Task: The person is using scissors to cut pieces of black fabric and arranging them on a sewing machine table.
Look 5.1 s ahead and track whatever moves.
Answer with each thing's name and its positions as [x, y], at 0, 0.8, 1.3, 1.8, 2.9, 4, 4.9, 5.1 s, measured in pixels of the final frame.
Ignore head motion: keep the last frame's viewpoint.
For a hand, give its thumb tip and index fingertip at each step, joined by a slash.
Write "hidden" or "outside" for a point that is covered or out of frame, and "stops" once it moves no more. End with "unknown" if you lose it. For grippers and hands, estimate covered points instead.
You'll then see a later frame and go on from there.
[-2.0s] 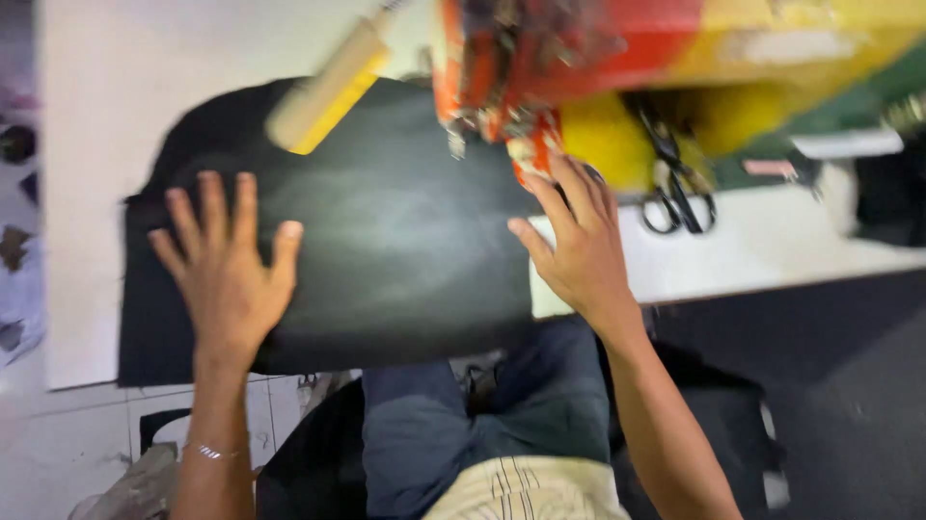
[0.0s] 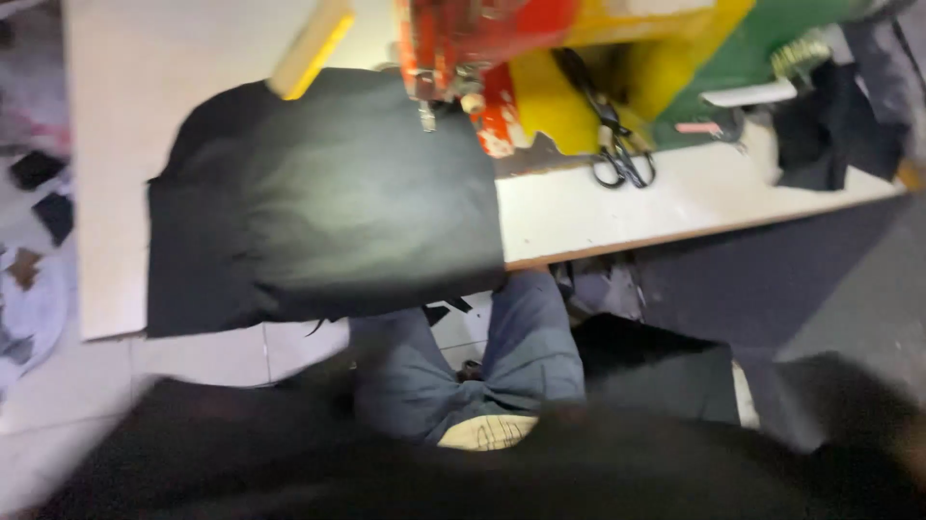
long black fabric piece: [463, 469] [326, 146] [281, 144] [293, 142] [301, 164] [324, 146] [293, 147] [292, 135]
left hand: [185, 443]/[128, 420] outside [251, 99]/[177, 64] outside [246, 171]/[226, 137] outside [250, 154]/[212, 132] [248, 150]/[211, 129]
right hand: outside/[770, 468] [438, 216]/[451, 169] [401, 220]/[399, 205] [432, 208]/[422, 203] [431, 218]/[428, 213] [436, 212]/[432, 210] [421, 195]/[421, 184] [429, 212]/[427, 191]

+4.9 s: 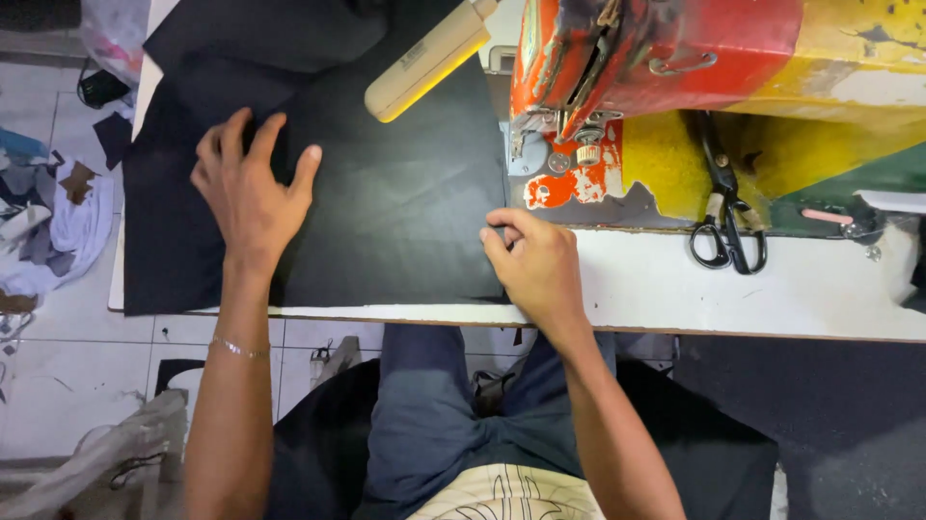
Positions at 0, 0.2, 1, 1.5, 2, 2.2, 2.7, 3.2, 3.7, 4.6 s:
long black fabric piece: [362, 159] [364, 146] [358, 173] [366, 174] [358, 171] [361, 175] stops
left hand: [314, 154]/[280, 124] [314, 149]/[280, 119] [279, 188]/[261, 156] [280, 191]/[258, 156] [264, 176]/[251, 173] [268, 174]/[252, 174] [260, 185]/[247, 189] [258, 185]/[249, 193] [260, 188]/[249, 194] [254, 191]/[248, 192]
right hand: [487, 239]/[490, 227] [492, 260]/[494, 237] [496, 270]/[505, 239] stops

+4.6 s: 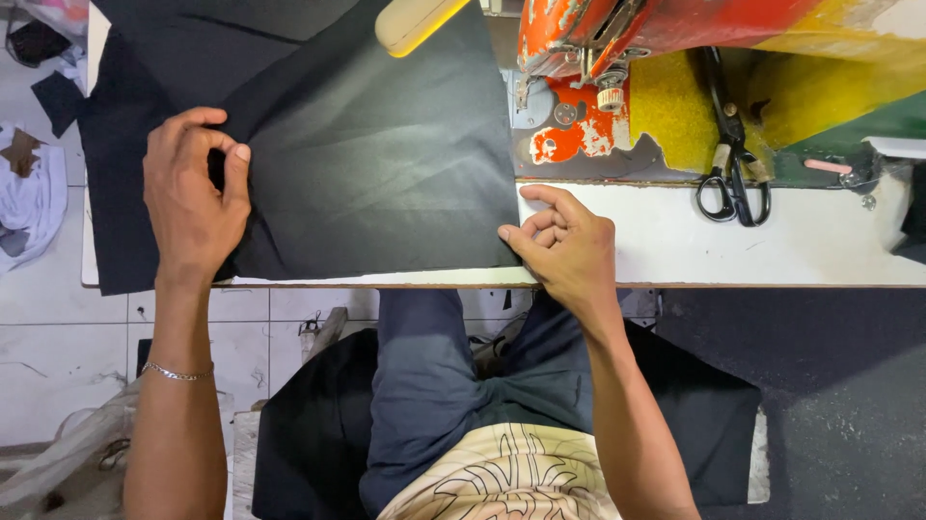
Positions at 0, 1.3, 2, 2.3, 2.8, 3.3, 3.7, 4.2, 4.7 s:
black rounded fabric panel: [116, 195] [116, 195] [116, 195] [116, 195] [227, 202] [217, 195] [217, 193] stops
long black fabric piece: [354, 137] [337, 93] [337, 93] [337, 93] [355, 129] stops
left hand: [238, 151]/[232, 152] [478, 158]/[470, 114] [489, 30]/outside [494, 128]/[494, 62] [519, 146]/[503, 82] [519, 145]/[500, 83] [519, 145]/[500, 82] [522, 142]/[509, 84] [519, 143]/[511, 83]
right hand: [505, 231]/[521, 200] [436, 281]/[453, 255] [435, 268]/[455, 249] [450, 271]/[468, 255] [507, 293]/[526, 274] [516, 287]/[531, 274] [514, 287]/[530, 274] [514, 285]/[533, 272] [515, 275]/[530, 272]

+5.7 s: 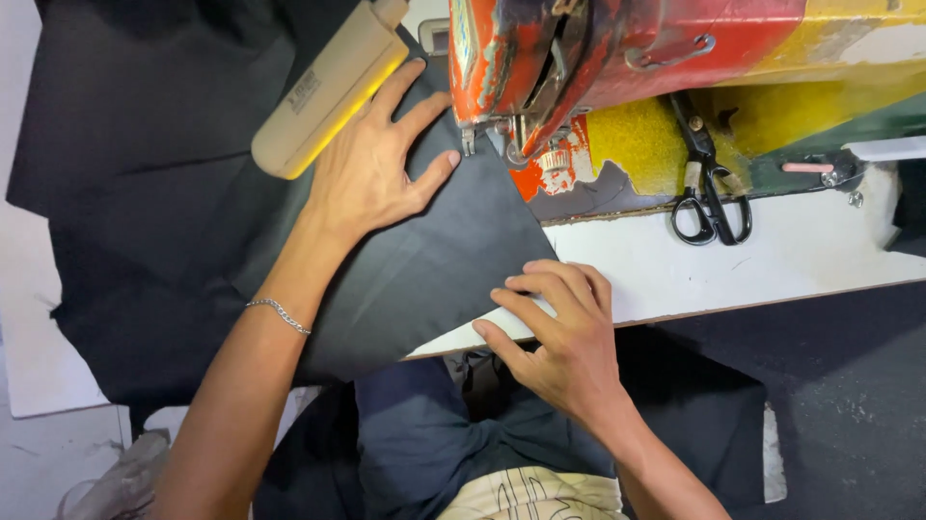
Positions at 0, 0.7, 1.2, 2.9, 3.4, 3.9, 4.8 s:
black rounded fabric panel: [145, 282] [161, 304] [150, 278] [136, 197] [139, 188] [138, 203] [111, 226]
long black fabric piece: [282, 195] [298, 198] [278, 191] [242, 94] [240, 87] [235, 101] [193, 95]
black tailor scissors: [703, 170] [703, 170] [703, 170] [703, 170] [703, 170] [703, 170] [456, 320]
left hand: [453, 155]/[444, 95] [484, 291]/[466, 230] [469, 237]/[453, 171] [462, 110]/[459, 48] [480, 91]/[463, 40] [468, 86]/[460, 81] [313, 96]/[310, 102]
right hand: [477, 318]/[495, 297] [494, 337]/[504, 305] [475, 276]/[485, 251] unknown

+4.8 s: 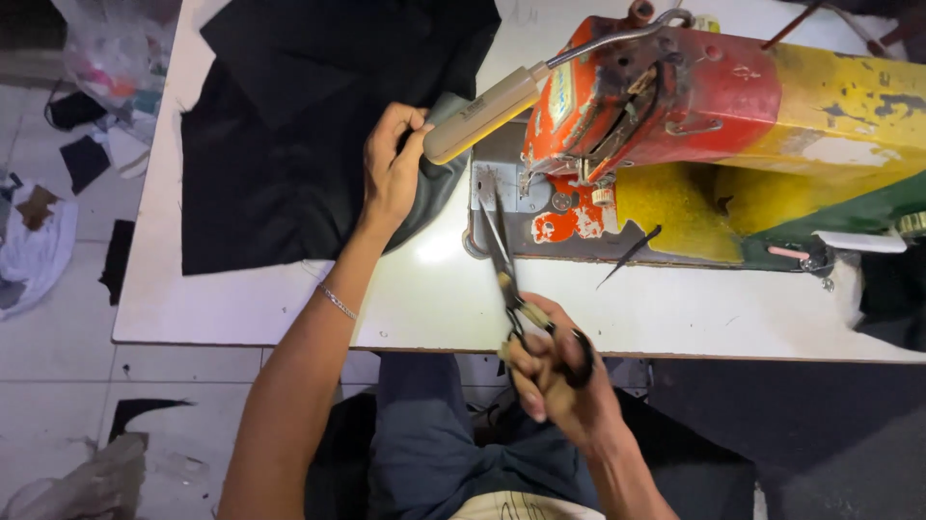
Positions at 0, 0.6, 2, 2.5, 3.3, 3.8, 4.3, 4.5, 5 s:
black rounded fabric panel: [253, 195] [266, 203] [242, 286] [240, 272] stops
long black fabric piece: [340, 116] [359, 106] [331, 202] [352, 216] stops
black tailor scissors: [517, 296] [563, 322] [689, 280] [711, 297] [633, 300] stops
left hand: [423, 131]/[420, 134] [427, 151]/[430, 135] [491, 278]/[488, 215] [504, 320]/[504, 248] [510, 328]/[510, 254] stops
right hand: [568, 337]/[523, 299] [588, 352]/[554, 320] [722, 324]/[708, 300] [624, 269]/[622, 261] [526, 303]/[537, 297] [520, 297]/[539, 296] [522, 296]/[542, 301] [520, 296]/[540, 300] [542, 295]/[531, 290]

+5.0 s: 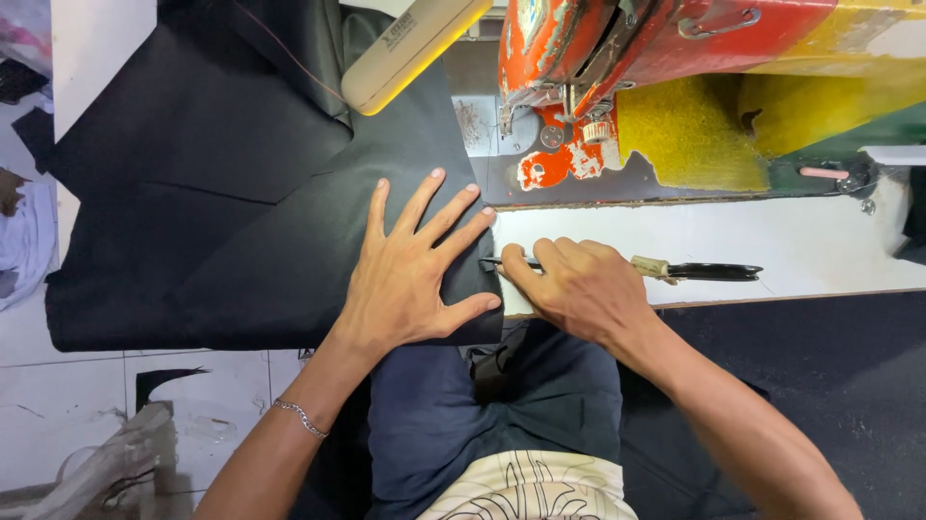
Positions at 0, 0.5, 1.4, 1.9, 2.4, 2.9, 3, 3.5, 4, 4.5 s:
black rounded fabric panel: [166, 272] [166, 272] [111, 259] [108, 264] [69, 241] [62, 232] [48, 234] [101, 285] [138, 208] [89, 316]
long black fabric piece: [299, 185] [299, 185] [271, 138] [300, 149] [275, 159] [281, 155] [279, 157] [321, 140] [175, 264] [384, 168]
black tailor scissors: [639, 267] [642, 265] [765, 228] [772, 230] [768, 208] [767, 207] [766, 208] [776, 208] stops
left hand: [499, 301]/[492, 213] [497, 302]/[490, 213] [457, 175]/[449, 83] [381, 241]/[365, 191] [186, 255]/[164, 251] [192, 232]/[179, 228] [181, 225]/[173, 222] [263, 206]/[283, 177] [353, 61]/[367, 38] [315, 181]/[327, 135]
right hand: [535, 258]/[521, 254] [511, 263]/[526, 257] [691, 186]/[679, 164] [703, 176]/[701, 154] [691, 169]/[691, 147] [690, 172]/[712, 149] [691, 172]/[715, 151] [298, 287]/[289, 281] [320, 327]/[272, 258] [483, 222]/[490, 172]

